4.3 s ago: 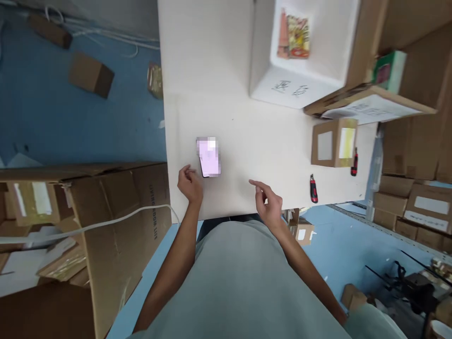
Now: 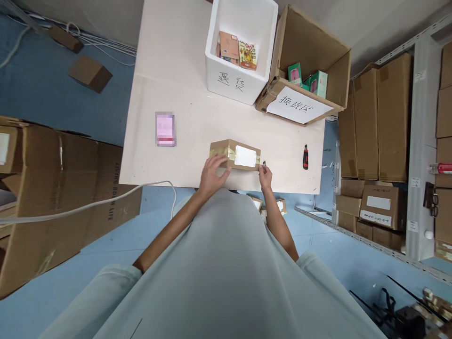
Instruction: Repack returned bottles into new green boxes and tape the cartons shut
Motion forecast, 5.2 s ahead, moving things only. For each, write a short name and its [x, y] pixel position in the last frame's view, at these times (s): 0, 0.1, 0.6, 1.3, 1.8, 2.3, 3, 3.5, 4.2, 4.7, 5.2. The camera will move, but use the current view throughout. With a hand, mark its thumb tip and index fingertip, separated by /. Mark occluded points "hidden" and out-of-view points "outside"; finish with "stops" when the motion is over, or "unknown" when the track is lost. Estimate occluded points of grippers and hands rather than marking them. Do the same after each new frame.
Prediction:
small taped cardboard carton: [235, 155] [238, 155] [227, 156] [224, 156] [229, 162] [244, 161] stops
red and black utility knife: [265, 165] [265, 165] [265, 165] [265, 165] [265, 165] [265, 165] [274, 168] [242, 164] [237, 162] [235, 161] [275, 163]
left hand: [228, 168]/[229, 159] [236, 171]/[236, 162] [212, 164]/[207, 155] [202, 159]/[200, 160] [207, 168]/[204, 168] [223, 162]/[222, 159] [227, 162]/[224, 157] [225, 164]/[225, 157] [226, 164]/[227, 157] [225, 164]/[226, 157] [223, 163]/[223, 156]
right hand: [260, 164]/[257, 166] [262, 164]/[260, 166] [248, 163]/[246, 160] [245, 156]/[244, 160] [250, 170]/[247, 168] [267, 167]/[262, 165] [271, 169]/[271, 166] [242, 165]/[239, 162] [238, 164]/[238, 159] [245, 162]/[240, 162] [275, 164]/[274, 165]

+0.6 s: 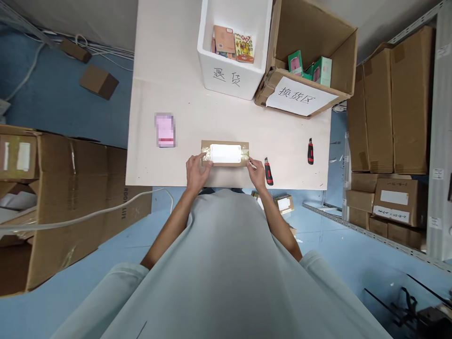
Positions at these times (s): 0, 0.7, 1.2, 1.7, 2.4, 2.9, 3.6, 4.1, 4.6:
small taped cardboard carton: [225, 153] [223, 154] [228, 160] [243, 158] stops
red and black utility knife: [268, 171] [268, 171] [268, 171] [268, 171] [276, 164] [240, 161] [235, 159] [233, 158] [276, 159]
left hand: [211, 162]/[206, 154] [201, 158]/[200, 158] [207, 167]/[204, 166] [222, 160]/[221, 157] [226, 159]/[224, 155] [225, 162]/[225, 154] [226, 162]/[227, 155] [225, 162]/[226, 154] [223, 161]/[222, 154]
right hand: [248, 160]/[246, 157] [244, 153]/[244, 157] [250, 167]/[248, 165] [268, 164]/[264, 162] [273, 165]/[273, 162] [241, 162]/[239, 159] [237, 161]/[237, 156] [244, 159]/[239, 159] [276, 160]/[276, 160]

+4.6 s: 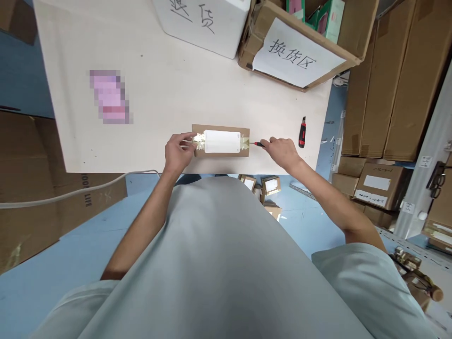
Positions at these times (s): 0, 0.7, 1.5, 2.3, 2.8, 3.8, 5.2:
small taped cardboard carton: [221, 141] [213, 140] [207, 138] [195, 140] [198, 142] stops
red and black utility knife: [261, 144] [270, 143] [206, 125] outside outside [64, 190] [182, 172]
left hand: [195, 144]/[194, 135] [187, 142]/[185, 132] [181, 148]/[182, 139] [179, 130]/[176, 125] [180, 133]/[180, 127] [179, 135]/[180, 129] [184, 136]/[173, 132]
right hand: [261, 146]/[261, 145] [248, 147]/[243, 146] [232, 138]/[230, 134] [185, 159]/[190, 145] [181, 157]/[187, 143] [185, 179]/[190, 164] [193, 171]/[185, 157]

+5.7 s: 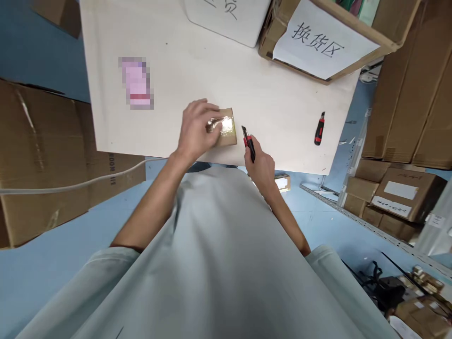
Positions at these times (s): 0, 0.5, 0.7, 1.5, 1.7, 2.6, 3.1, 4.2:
small taped cardboard carton: [215, 128] [212, 124] [209, 125] [207, 127] [208, 127] [178, 124] [233, 132] [233, 132]
red and black utility knife: [249, 145] [240, 138] [237, 137] [234, 147] [233, 156] [227, 136] [264, 145] [220, 132]
left hand: [220, 123]/[220, 119] [231, 127]/[234, 129] [231, 130]/[237, 130] [224, 133]/[235, 136] [224, 133]/[236, 136] [158, 126]/[156, 112] [213, 133]/[211, 120] [214, 134]/[213, 125]
right hand: [248, 149]/[248, 134] [238, 143]/[242, 126] [233, 142]/[242, 127] [229, 161]/[240, 147] [229, 166]/[240, 154] [223, 128]/[225, 131] [262, 138]/[262, 141] [228, 135]/[225, 131]

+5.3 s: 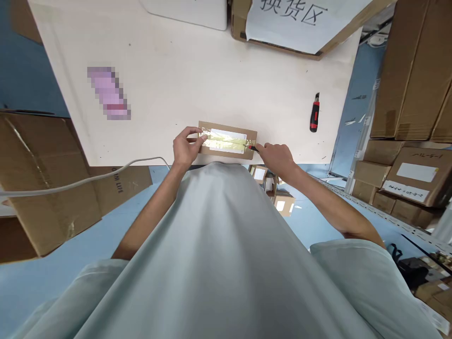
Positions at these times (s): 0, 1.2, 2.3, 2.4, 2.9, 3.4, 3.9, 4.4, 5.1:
small taped cardboard carton: [227, 141] [213, 139] [196, 131] [196, 131] [194, 133] [197, 135] [197, 133] [194, 132] [197, 135]
red and black utility knife: [254, 148] [257, 140] [132, 149] [125, 146] [110, 144] [132, 164] [207, 147] [199, 142] [207, 168]
left hand: [207, 135]/[201, 133] [183, 133]/[177, 131] [180, 118]/[180, 115] [179, 118]/[181, 115] [181, 123]/[182, 119] [181, 121]/[183, 118] [203, 130]/[207, 124] [216, 135]/[220, 139] [216, 136]/[221, 140]
right hand: [266, 157]/[258, 148] [253, 141]/[245, 137] [187, 151]/[193, 138] [183, 152]/[189, 137] [175, 149]/[186, 137] [182, 169]/[189, 156] [228, 151]/[235, 140] [224, 146]/[227, 136] [225, 170]/[232, 160]

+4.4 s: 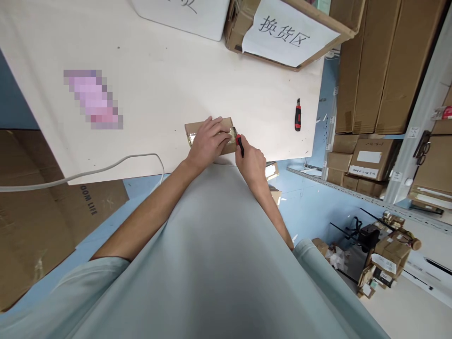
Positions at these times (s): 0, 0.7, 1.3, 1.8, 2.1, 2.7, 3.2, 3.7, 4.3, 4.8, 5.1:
small taped cardboard carton: [210, 137] [212, 139] [184, 141] [183, 141] [209, 135] [209, 140] [208, 140] [207, 135] stops
red and black utility knife: [240, 144] [240, 166] [251, 140] [253, 143] [253, 143] [253, 143] [253, 143] [253, 143] [253, 143] hidden hidden
left hand: [231, 138]/[233, 141] [232, 139]/[233, 142] [178, 148]/[171, 137] [166, 153]/[147, 138] [188, 141]/[179, 135] [199, 155]/[165, 125] [195, 153]/[166, 122] [191, 153]/[169, 121] [195, 139]/[205, 139] [164, 141]/[175, 127] [169, 142]/[171, 123]
right hand: [240, 147]/[238, 138] [242, 168]/[244, 160] [252, 145]/[257, 135] [218, 135]/[215, 135] [236, 140]/[235, 138] [233, 145]/[232, 145] [232, 128]/[227, 123] [228, 113]/[230, 108] [225, 141]/[222, 136] [233, 140]/[229, 127] [243, 145]/[240, 133]

